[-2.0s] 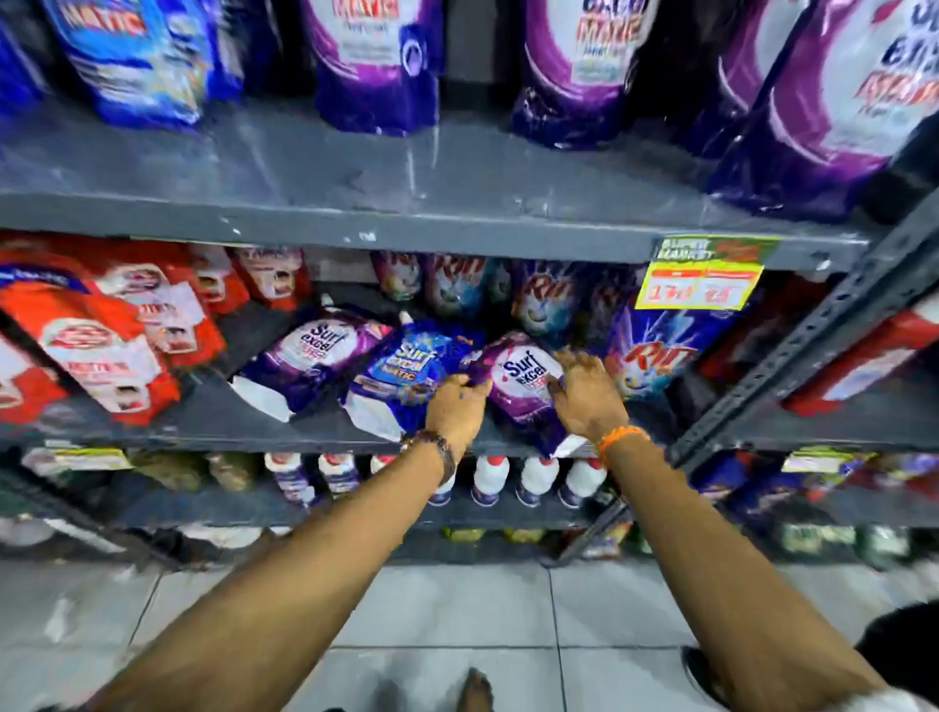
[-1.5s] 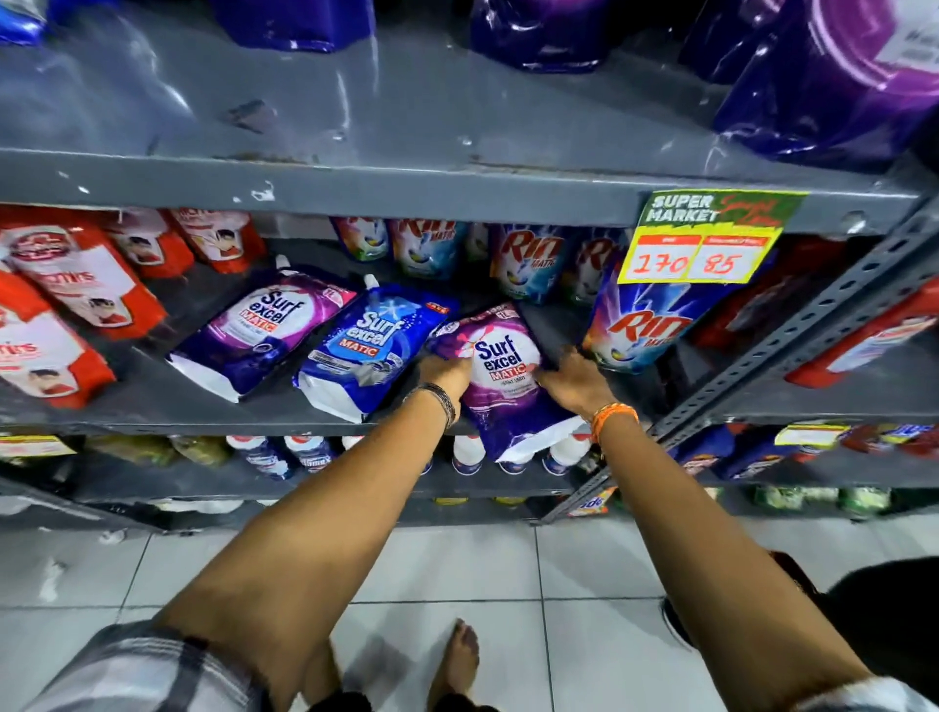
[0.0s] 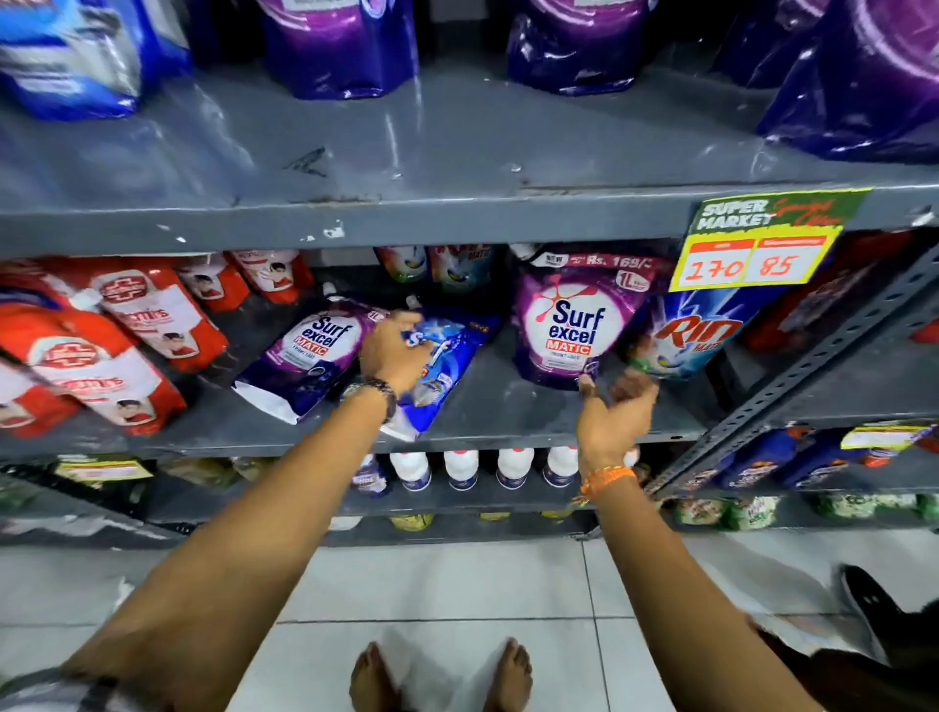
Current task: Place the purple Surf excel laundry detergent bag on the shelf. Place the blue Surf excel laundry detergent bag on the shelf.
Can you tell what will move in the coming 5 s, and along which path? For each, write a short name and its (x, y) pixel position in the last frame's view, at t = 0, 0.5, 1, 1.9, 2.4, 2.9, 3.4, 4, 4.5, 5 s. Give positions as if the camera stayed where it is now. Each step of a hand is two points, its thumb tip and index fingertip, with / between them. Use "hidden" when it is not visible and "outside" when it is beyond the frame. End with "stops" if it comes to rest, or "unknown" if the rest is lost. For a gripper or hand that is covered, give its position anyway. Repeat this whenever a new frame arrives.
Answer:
purple Surf excel detergent bag: (575, 320) (575, 320) (575, 320) (575, 320) (575, 320) (575, 320) (575, 320) (575, 320) (575, 320) (563, 341)
blue Surf excel detergent bag: (434, 367) (417, 365) (426, 360) (427, 312) stops
purple Surf excel detergent bag: (311, 352) (311, 352) (311, 352) (320, 355) (306, 362) (273, 333) (259, 312) (246, 290) stops
left hand: (431, 347)/(421, 324) (385, 384)/(385, 377) (399, 408)/(389, 344) (312, 335)/(295, 311) (281, 379)/(291, 365) (260, 366)/(233, 315) (250, 344)/(207, 295) (265, 402)/(234, 364) (525, 353)/(501, 298) (538, 360)/(492, 296)
right hand: (579, 380)/(616, 372) (441, 357)/(451, 359) (455, 365)/(475, 323) (451, 364)/(457, 342) (325, 365)/(337, 355) (309, 343)/(336, 310) (297, 331)/(315, 295) (412, 415)/(416, 391) (581, 399)/(624, 347) (566, 397)/(600, 336)

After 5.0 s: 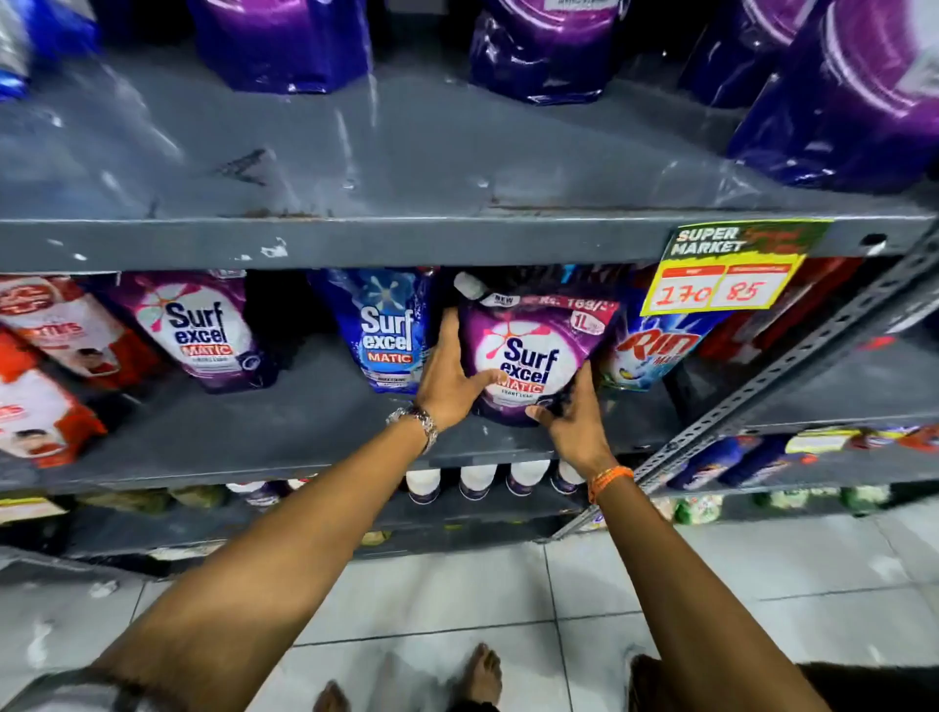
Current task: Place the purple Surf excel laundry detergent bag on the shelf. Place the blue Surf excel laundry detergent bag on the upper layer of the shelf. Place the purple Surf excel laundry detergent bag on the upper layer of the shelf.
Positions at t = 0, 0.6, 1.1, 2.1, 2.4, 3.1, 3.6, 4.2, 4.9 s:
purple Surf excel detergent bag: (528, 357) (242, 394) (171, 384) (162, 378) (162, 378) (162, 378) (162, 378) (162, 378) (181, 383)
blue Surf excel detergent bag: (386, 327) (386, 327) (386, 327) (393, 336) (387, 363) outside outside outside outside
left hand: (503, 376)/(454, 308) (209, 415)/(176, 366) (148, 407)/(106, 364) (392, 374)/(350, 328) (391, 411)/(344, 342) outside outside outside (197, 457)/(144, 380)
right hand: (531, 413)/(564, 350) (283, 446)/(310, 382) (228, 439)/(238, 386) (422, 332)/(430, 311) (412, 365)/(419, 346) outside/(9, 212) outside outside (225, 384)/(245, 355)

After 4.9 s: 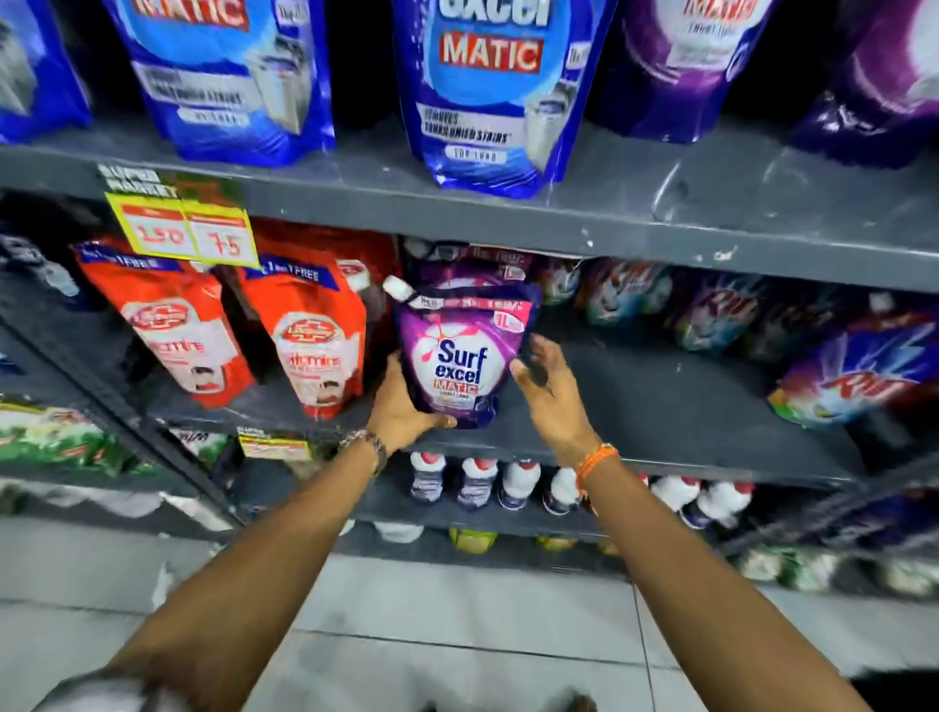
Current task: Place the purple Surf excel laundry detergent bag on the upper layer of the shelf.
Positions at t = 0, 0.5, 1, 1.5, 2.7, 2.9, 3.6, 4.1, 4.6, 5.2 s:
purple Surf excel detergent bag: (459, 360) (480, 396) (759, 322) outside outside stops
purple Surf excel detergent bag: (472, 269) (472, 269) (472, 269) (472, 269) (472, 269) (466, 314) (492, 353) (741, 445) outside outside
left hand: (460, 424)/(413, 354) (486, 457)/(446, 390) (722, 472)/(642, 326) (887, 148)/(780, 21) (468, 400)/(426, 344) (464, 379)/(411, 326) (493, 407)/(457, 358) (706, 514)/(655, 434) outside outside
right hand: (514, 364)/(519, 343) (534, 383)/(527, 390) outside/(840, 294) outside (592, 328)/(588, 333) (514, 331)/(516, 319) (529, 358)/(534, 355) (765, 430)/(813, 427) outside outside

